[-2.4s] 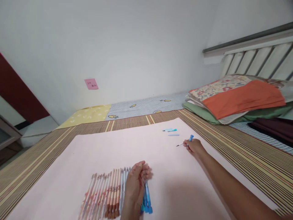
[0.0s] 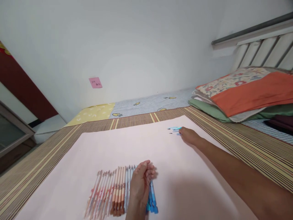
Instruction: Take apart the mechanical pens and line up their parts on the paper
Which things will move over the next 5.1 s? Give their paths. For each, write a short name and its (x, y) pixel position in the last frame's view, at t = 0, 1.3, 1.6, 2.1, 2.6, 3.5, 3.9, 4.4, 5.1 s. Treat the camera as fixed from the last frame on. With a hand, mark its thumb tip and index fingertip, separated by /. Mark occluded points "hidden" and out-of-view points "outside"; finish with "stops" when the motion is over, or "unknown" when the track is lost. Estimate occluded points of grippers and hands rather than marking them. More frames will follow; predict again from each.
left hand: (149, 161)/(149, 162) (148, 161)/(148, 162) (148, 161)/(149, 162) (148, 161)/(148, 162) (147, 161)/(148, 161) (147, 161)/(148, 161) (147, 161)/(147, 161) (129, 159)/(130, 156) (111, 160)/(109, 159)
right hand: (182, 135)/(180, 135) (184, 126)/(186, 127) (189, 141)/(188, 141) (191, 145)/(188, 145) (183, 145)/(180, 147) (182, 131)/(181, 132) (178, 132)/(177, 134) (189, 136)/(187, 136) (173, 180)/(173, 184)

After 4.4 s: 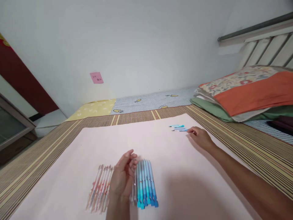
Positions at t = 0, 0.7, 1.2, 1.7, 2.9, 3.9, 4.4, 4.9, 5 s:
blue pen top: (155, 197) (155, 197) (155, 197) hidden (172, 143) (170, 145) (168, 145) (167, 142) (169, 145)
light blue pen barrel: (151, 173) (151, 173) (151, 173) (155, 157) (156, 153) (158, 156) (156, 159) (158, 152) (157, 155)
left hand: (131, 154)/(131, 152) (113, 154)/(111, 153) (129, 152)/(128, 150) (133, 153)/(133, 152) (154, 157)/(153, 153) (150, 152)/(155, 168) (151, 152)/(154, 165) (155, 154)/(152, 158) (156, 155)/(153, 159)
right hand: (190, 133)/(188, 134) (174, 176)/(173, 180) (156, 181)/(151, 173) (160, 166)/(157, 162) (163, 145)/(160, 146) (162, 148)/(158, 150) (160, 149)/(156, 151) (163, 146)/(158, 149) (161, 147)/(160, 151)

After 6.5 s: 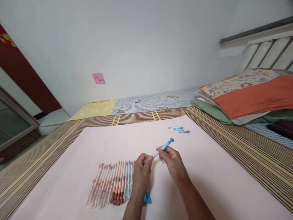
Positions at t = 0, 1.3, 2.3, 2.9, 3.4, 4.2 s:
blue pen top: (168, 144) (160, 140) (167, 144) (167, 145) (169, 145) (170, 145)
left hand: (152, 155)/(151, 163) (147, 152)/(150, 167) (148, 152)/(151, 162) (146, 151)/(152, 164) (152, 156)/(149, 158) (148, 155)/(147, 159)
right hand: (158, 149)/(157, 151) (158, 151)/(154, 149) (159, 149)/(156, 148) (160, 148)/(157, 148) (162, 147)/(158, 146) (166, 145)/(163, 146)

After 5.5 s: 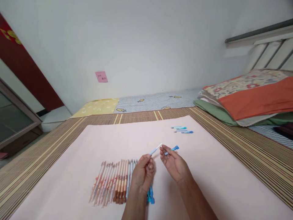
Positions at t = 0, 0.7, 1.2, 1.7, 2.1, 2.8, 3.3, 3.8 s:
blue pen top: (172, 150) (183, 153) (185, 154) (184, 154) (184, 154) (175, 157) (176, 156) (178, 155)
light blue pen barrel: (152, 153) (150, 154) (147, 154) (144, 157) (144, 156) (161, 158) (159, 157) (159, 161)
white pen refill: (158, 147) (163, 148) (165, 148) (164, 149) (164, 149) (162, 149) (161, 149) (165, 148)
left hand: (151, 154)/(149, 158) (151, 154)/(150, 156) (146, 154)/(147, 155) (144, 154)/(144, 159) (145, 153)/(146, 157) (165, 157)/(165, 158) (161, 155)/(160, 160) (159, 158)/(159, 161)
right hand: (166, 147)/(164, 147) (170, 144)/(168, 145) (173, 144)/(171, 145) (171, 144)/(170, 145) (171, 144)/(170, 146) (166, 144)/(165, 148) (167, 143)/(164, 146) (169, 143)/(168, 146)

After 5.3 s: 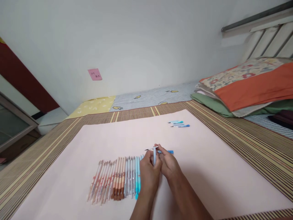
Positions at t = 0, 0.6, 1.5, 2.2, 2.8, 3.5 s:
blue pen top: hidden (171, 151) (157, 151) (157, 151) (164, 144) (167, 145)
light blue pen barrel: (155, 156) (138, 155) (137, 153) (141, 153) (146, 151) (155, 152)
white pen refill: hidden (153, 150) (152, 171) (156, 173) (156, 163) (154, 158)
left hand: (157, 154)/(158, 159) (143, 148)/(140, 154) (138, 147)/(140, 147) (141, 147)/(142, 153) (144, 150)/(144, 152) (154, 151)/(156, 151)

